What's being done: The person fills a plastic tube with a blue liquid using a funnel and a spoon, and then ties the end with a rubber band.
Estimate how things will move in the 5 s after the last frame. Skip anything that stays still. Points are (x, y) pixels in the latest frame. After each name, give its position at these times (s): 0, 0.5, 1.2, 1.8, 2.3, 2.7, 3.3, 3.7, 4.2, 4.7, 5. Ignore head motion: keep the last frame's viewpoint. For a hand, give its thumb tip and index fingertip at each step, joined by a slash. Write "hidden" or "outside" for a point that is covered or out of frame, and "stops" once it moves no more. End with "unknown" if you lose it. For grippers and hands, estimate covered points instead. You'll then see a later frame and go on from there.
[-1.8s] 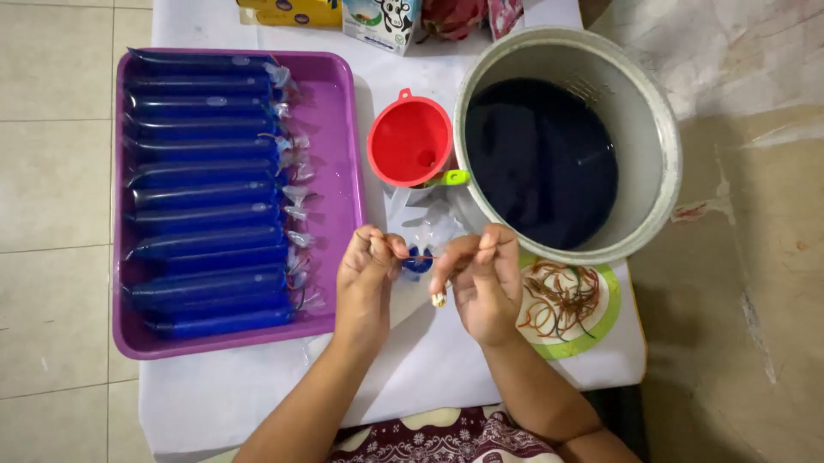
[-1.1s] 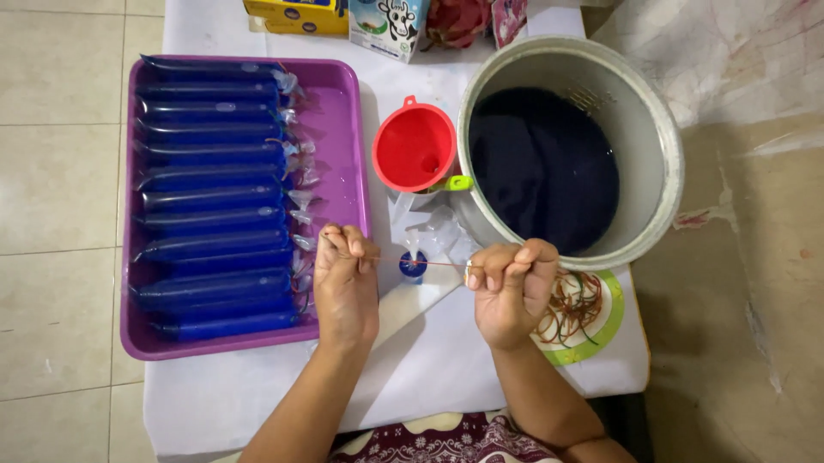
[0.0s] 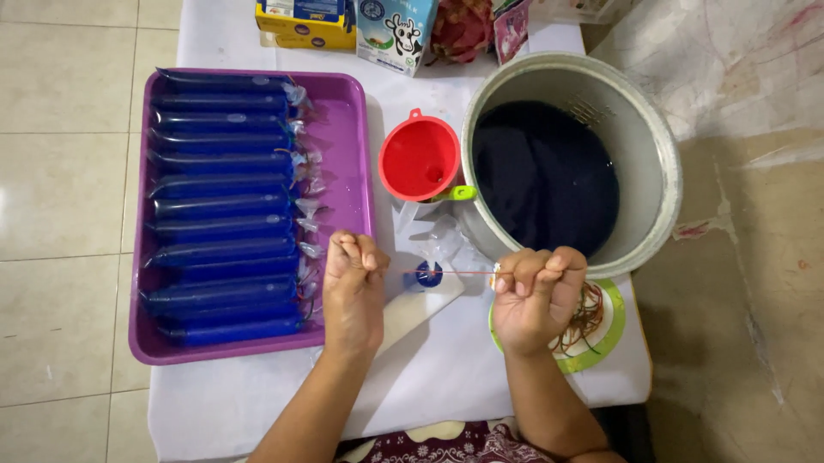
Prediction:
tied plastic tube of blue liquid: (429, 274) (433, 278) (360, 286) (228, 274) (232, 271) (232, 272) (241, 272) stops
left hand: (348, 244)/(348, 240) (423, 262)/(419, 258) (375, 302)/(393, 264) (213, 277)/(231, 259) (279, 266)/(250, 223) (281, 254)/(251, 210) (282, 125)/(250, 86) (268, 111)/(245, 74) (255, 231)/(237, 187) (258, 292)/(230, 248) (261, 252)/(240, 212)
right hand: (557, 271)/(553, 266) (473, 285)/(473, 289) (605, 318)/(612, 326) (579, 300)/(584, 305) (574, 300)/(578, 304) (567, 301)/(572, 307) (561, 301)/(567, 306) (555, 305)/(560, 313) (558, 313)/(562, 320) stops

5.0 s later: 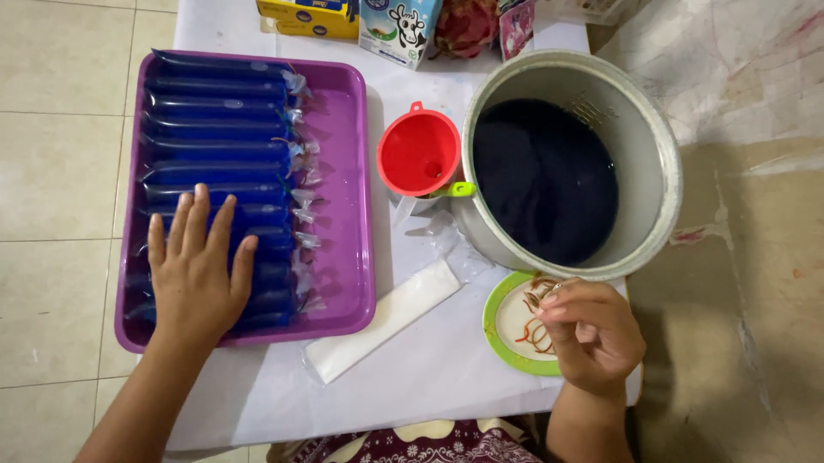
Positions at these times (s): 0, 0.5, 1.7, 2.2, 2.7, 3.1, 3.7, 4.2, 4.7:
tied plastic tube of blue liquid: (224, 266) (219, 281) (248, 280) stops
left hand: (251, 241)/(230, 199) (245, 316)/(253, 290) (266, 203)/(235, 154) (271, 115)/(238, 75) (262, 96)/(237, 57) (250, 135)/(231, 95) (241, 201)/(236, 179) (436, 305)/(436, 268) (397, 269)/(404, 245)
right hand: (549, 313)/(552, 317) (556, 304)/(561, 310) (551, 297)/(553, 302) (540, 299)/(546, 305) (509, 321)/(512, 323) (511, 324)/(513, 326) (488, 309)/(485, 301) (448, 277)/(449, 259) (441, 278)/(450, 259)

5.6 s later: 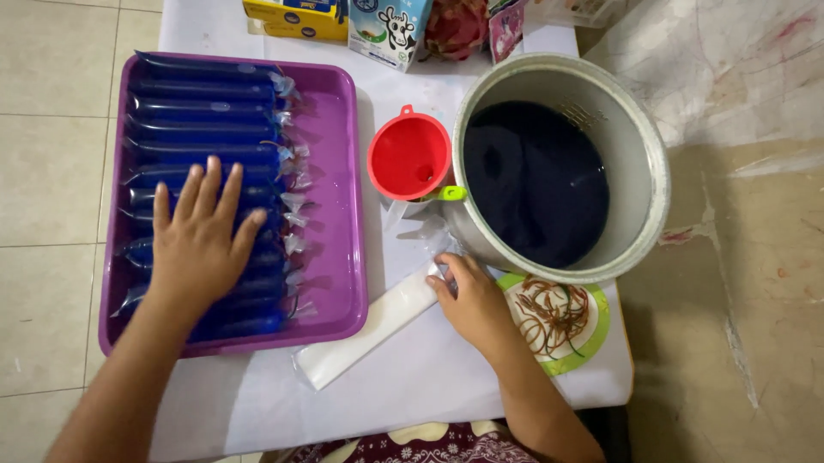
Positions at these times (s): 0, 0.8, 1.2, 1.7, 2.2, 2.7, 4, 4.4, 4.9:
clear plastic tube bag: hidden hidden hidden hidden hidden hidden (454, 276) (489, 308) (496, 332)
left hand: (260, 216)/(237, 168) (238, 124)/(207, 81) (255, 95)/(241, 54) (204, 140)/(176, 100) (276, 209)/(259, 163) (255, 216)/(211, 171) (428, 306)/(424, 265) (432, 338)/(419, 267) (517, 343)/(531, 352)
right hand: (431, 281)/(437, 262) (432, 281)/(438, 262) (434, 281)/(437, 262) (432, 282)/(439, 262) (430, 281)/(438, 260) (436, 279)/(444, 280) (472, 285)/(476, 289) (527, 317)/(525, 307) (564, 318)/(557, 321)

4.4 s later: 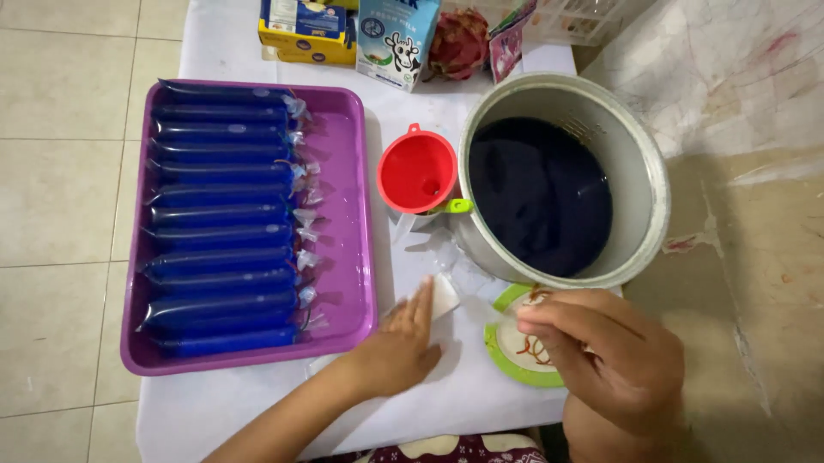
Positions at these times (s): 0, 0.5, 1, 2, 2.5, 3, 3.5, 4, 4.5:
clear plastic tube bag: (496, 315) (502, 336) (544, 257) (464, 269) (441, 278) (398, 277) (402, 274) (381, 258) (385, 255)
red funnel: (417, 171) (417, 171) (417, 171) (417, 171) (417, 171) (417, 171) (417, 171) (413, 172) (434, 136)
left hand: (440, 348)/(426, 279) (523, 346)/(537, 356) (393, 266)/(416, 247) (464, 241)/(494, 226) (427, 224)/(426, 230) (415, 260)/(433, 260) (426, 280)/(417, 275) (405, 262)/(391, 245) (392, 260)/(403, 248)
right hand: (532, 323)/(530, 313) (567, 321)/(561, 325) (680, 244)/(718, 231) (461, 277)/(457, 275) (439, 291)/(450, 306) (542, 341)/(503, 342) outside/(502, 427) (422, 225)/(421, 201) (468, 187)/(440, 196)

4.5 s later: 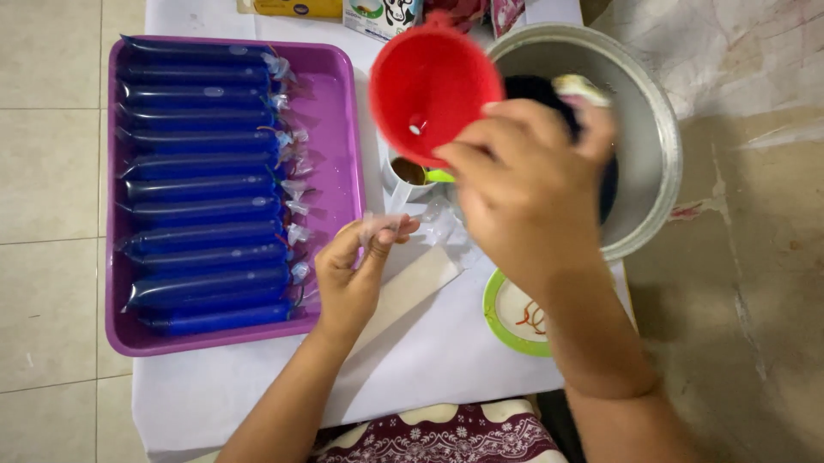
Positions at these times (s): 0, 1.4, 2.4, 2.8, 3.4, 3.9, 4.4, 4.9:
clear plastic tube bag: (384, 229) (407, 260) (413, 253) hidden hidden hidden hidden hidden
red funnel: (435, 95) (488, 182) (447, 195) (420, 225) (386, 197) (322, 213) (381, 224) (403, 228)
green plastic ladle: (436, 175) (436, 175) (436, 175) (436, 175) (456, 173) (429, 184) (462, 175) (593, 130)
left hand: (391, 234)/(403, 220) (415, 257)/(405, 203) (434, 253)/(442, 247) (435, 266)/(452, 253) (405, 229)/(420, 200) (370, 234)/(379, 210) (387, 252)/(405, 242) (401, 255)/(414, 240)
right hand: (473, 153)/(443, 163) (537, 196)/(531, 182) (469, 248)/(468, 238) (456, 260)/(439, 281) (451, 182)/(458, 164) (423, 192)/(426, 181) (472, 189)/(477, 175) (610, 137)/(613, 123)

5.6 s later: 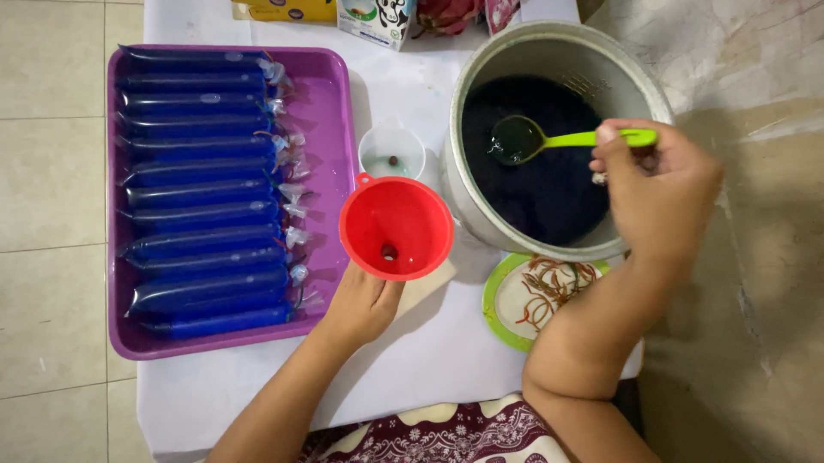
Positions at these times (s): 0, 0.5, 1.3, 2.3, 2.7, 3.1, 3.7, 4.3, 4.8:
red funnel: (395, 228) (420, 243) (425, 253) (380, 224) (420, 244) (401, 235) (404, 235) (414, 238) (415, 243)
green plastic ladle: (570, 140) (601, 147) (493, 255) (437, 258) (485, 269) (632, 142) (583, 151) (615, 169) (490, 243)
left hand: (410, 262)/(418, 235) (420, 270)/(428, 252) (423, 279)/(434, 243) (400, 258)/(415, 233) (419, 269)/(426, 236) (414, 270)/(427, 239) (417, 268)/(427, 245) (417, 267)/(429, 252) (409, 265)/(423, 233)
right hand: (608, 128)/(609, 125) (677, 123)/(670, 129) (534, 256)/(537, 242) (488, 315)/(457, 296) (523, 290)/(511, 267) (702, 161)/(694, 140) (616, 137)/(610, 136) (708, 148)/(674, 154) (530, 242)/(525, 224)

